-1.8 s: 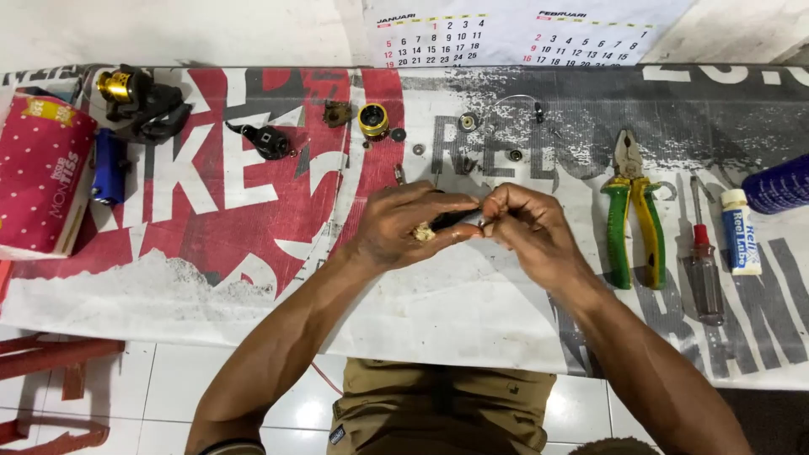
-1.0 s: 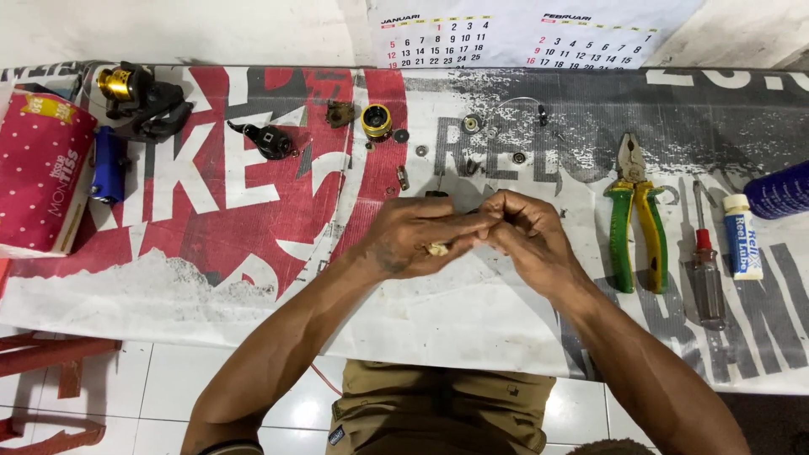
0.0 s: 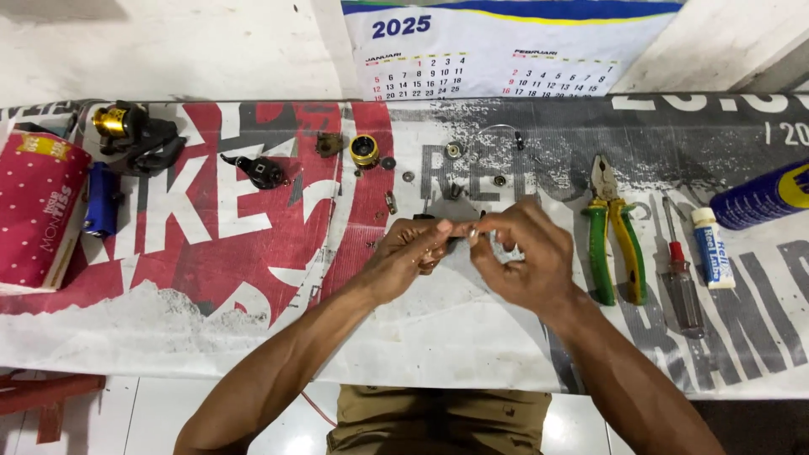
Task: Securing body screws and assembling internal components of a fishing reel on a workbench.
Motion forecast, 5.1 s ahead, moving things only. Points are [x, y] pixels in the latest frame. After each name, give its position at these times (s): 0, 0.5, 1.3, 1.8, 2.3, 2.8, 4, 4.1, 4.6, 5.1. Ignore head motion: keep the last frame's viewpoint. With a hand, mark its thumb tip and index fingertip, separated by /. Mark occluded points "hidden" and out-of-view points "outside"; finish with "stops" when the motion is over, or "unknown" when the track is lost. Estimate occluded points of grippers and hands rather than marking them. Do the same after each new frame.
small silver ball bearing: [473, 233] [468, 247] [465, 242] [436, 273] [466, 250] [474, 249] hidden hidden hidden [461, 222]
crumpled stained tissue wad: [422, 254] [423, 245] [438, 210] [441, 246] [458, 224] [465, 246] [459, 230] [459, 239] [451, 221] [448, 221]
left hand: [446, 219]/[443, 256] [466, 234]/[466, 252] [446, 223]/[453, 176] [435, 210]/[457, 202] [441, 233]/[450, 206] [457, 247]/[475, 229] [450, 234]/[466, 220] [449, 227]/[465, 232] [446, 222]/[458, 224] [456, 233]/[458, 210]
right hand: [485, 231]/[480, 228] [462, 241]/[467, 239] [469, 239]/[471, 237] [439, 269]/[440, 267] [464, 245]/[471, 245] [472, 254]/[481, 247] [478, 234]/[461, 207] [464, 239]/[456, 216] [457, 242]/[456, 233] [477, 223]/[472, 216]

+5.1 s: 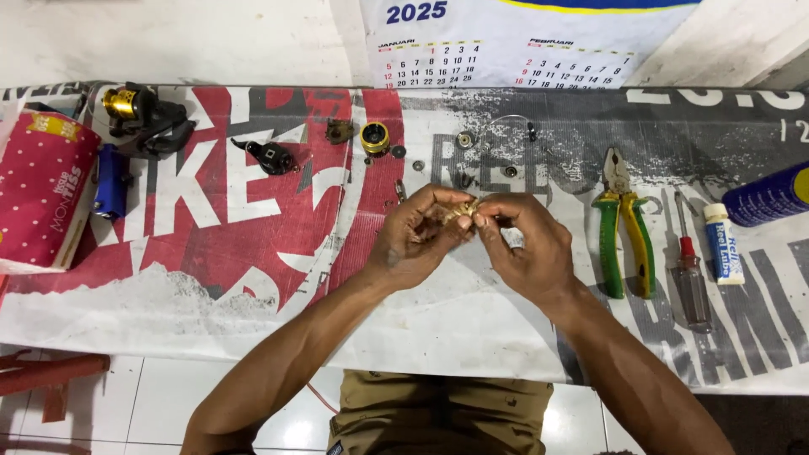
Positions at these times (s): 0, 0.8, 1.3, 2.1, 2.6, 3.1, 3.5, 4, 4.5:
small silver ball bearing: [473, 212] [474, 211] hidden hidden [478, 216] [478, 216] [472, 225] [476, 234] hidden
crumpled stained tissue wad: [460, 211] [460, 210] [474, 216] [464, 214] [437, 210] [430, 200] hidden hidden hidden
left hand: [468, 223]/[470, 200] [467, 217]/[477, 203] [464, 219]/[473, 220] [466, 220]/[473, 204] [429, 207]/[441, 202] [431, 202]/[447, 194] [469, 232]/[480, 209] [479, 235]/[480, 228] [470, 236]/[469, 242]
right hand: [489, 213]/[485, 206] [484, 214]/[494, 200] [471, 227]/[467, 198] [482, 219]/[474, 198] [480, 225]/[483, 205] [476, 222]/[472, 207] [466, 233]/[478, 191] [480, 237]/[492, 185] [487, 239]/[489, 185]

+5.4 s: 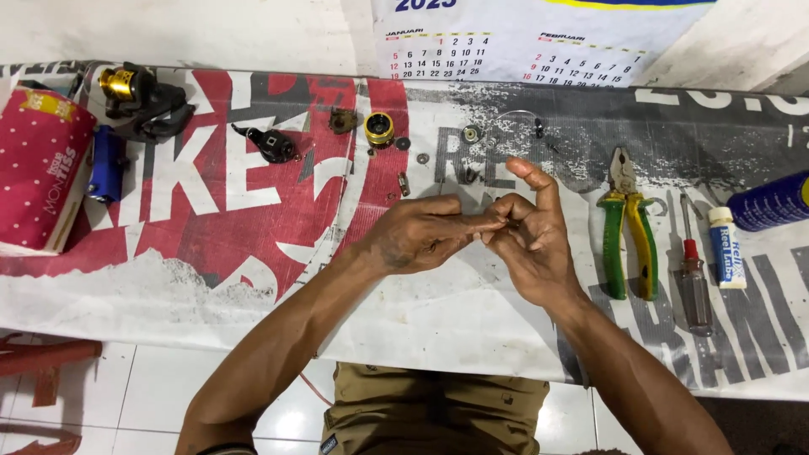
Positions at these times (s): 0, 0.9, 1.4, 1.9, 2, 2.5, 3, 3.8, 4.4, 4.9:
left hand: [468, 226]/[489, 213] [475, 238]/[481, 236] [477, 242]/[475, 233] [480, 249]/[481, 243] [484, 248]/[481, 240] [474, 235]/[490, 229] [476, 237]/[496, 216] [471, 229]/[481, 218] [473, 223]/[471, 208] [471, 228]/[471, 224]
right hand: [491, 232]/[514, 163] [483, 239]/[502, 170] [485, 239]/[492, 174] [489, 245]/[490, 177] [489, 245]/[488, 177] [492, 238]/[503, 165] [491, 235]/[507, 166] [480, 232]/[498, 169] [486, 218]/[481, 204] [482, 224]/[472, 210]

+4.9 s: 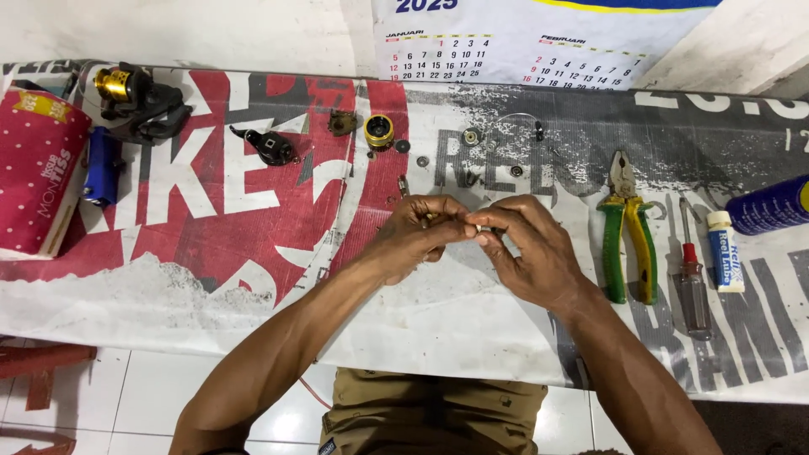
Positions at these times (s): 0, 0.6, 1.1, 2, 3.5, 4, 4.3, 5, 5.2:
small silver ball bearing: [480, 227] [466, 236] [472, 238] [483, 240] [481, 247] stops
left hand: [472, 231]/[472, 227] [465, 233]/[464, 235] [473, 220]/[475, 209] [481, 242]/[492, 229] [487, 253]/[484, 240] [483, 251]/[482, 240] [485, 261]/[506, 238] [488, 254]/[486, 236] [480, 252]/[477, 249]
right hand: [483, 227]/[474, 213] [475, 233]/[461, 220] [480, 230]/[473, 204] [491, 242]/[491, 178] [487, 248]/[483, 178] [488, 247]/[487, 174] [488, 249]/[490, 172] [489, 248]/[489, 174] [487, 250]/[485, 177]

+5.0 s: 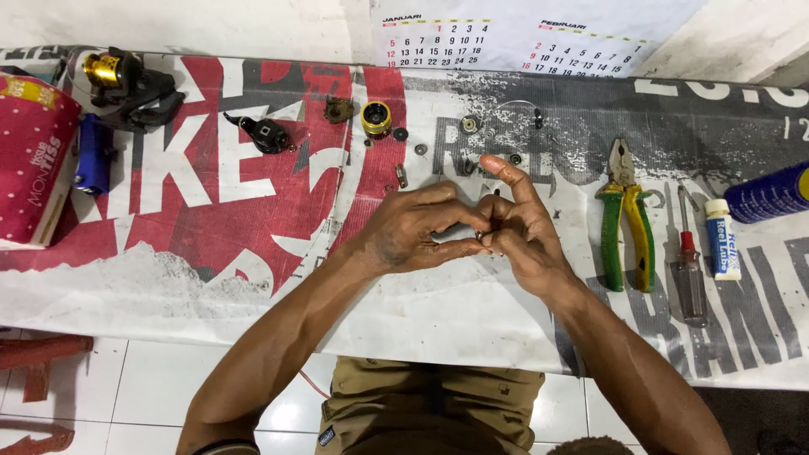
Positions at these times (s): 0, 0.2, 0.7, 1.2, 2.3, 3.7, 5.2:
small silver ball bearing: [482, 236] [478, 238] [479, 237] hidden hidden [482, 208] hidden
crumpled stained tissue wad: hidden hidden hidden hidden hidden [429, 191] [459, 217]
left hand: [487, 243]/[485, 225] [479, 241]/[476, 238] [488, 245]/[480, 229] [481, 234]/[498, 224] [485, 234]/[497, 222] [427, 188]/[459, 174] [458, 202]/[481, 192]
right hand: [487, 237]/[488, 163] [485, 240]/[484, 166] [485, 237]/[484, 167] [492, 237]/[481, 161] [498, 233]/[489, 159] [483, 211]/[480, 197] [471, 234]/[457, 244]

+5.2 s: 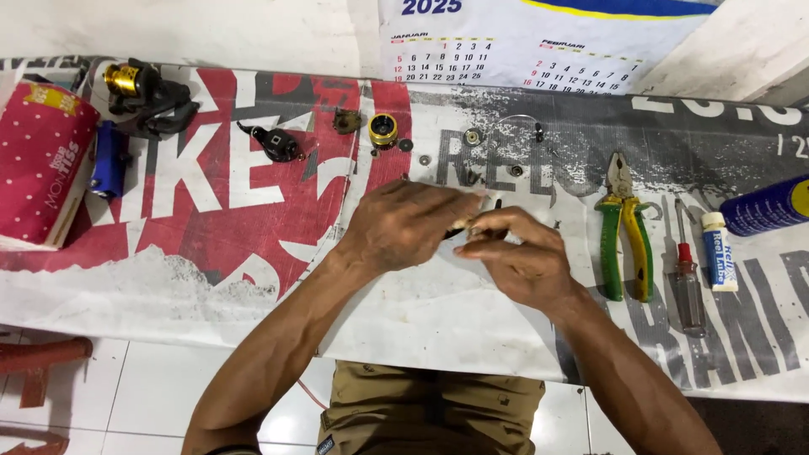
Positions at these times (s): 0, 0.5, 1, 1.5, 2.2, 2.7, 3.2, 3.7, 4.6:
small silver ball bearing: hidden [487, 208] [482, 215] [476, 222] [480, 236] [485, 241] [478, 242] [525, 212] [636, 196]
crumpled stained tissue wad: [461, 224] hidden hidden hidden hidden hidden hidden [480, 218] [573, 206]
blue lubricant spray can: [772, 206] [772, 206] [772, 206] [772, 206] [772, 206] [772, 206] [772, 206] [772, 206] [708, 252]
left hand: [461, 209]/[483, 199] [450, 203]/[472, 197] [486, 289]/[438, 154] [471, 231]/[481, 211] [481, 238]/[480, 224] [476, 241]/[484, 234] [484, 249]/[484, 233] [531, 228]/[534, 201] [634, 204]/[631, 179]
right hand: [473, 241]/[460, 250] [491, 211]/[497, 184] [462, 251]/[447, 212] [477, 226]/[486, 200] [485, 239]/[487, 187] [488, 239]/[488, 183] [486, 241]/[488, 184] [724, 176]/outside [662, 258]/[699, 200]

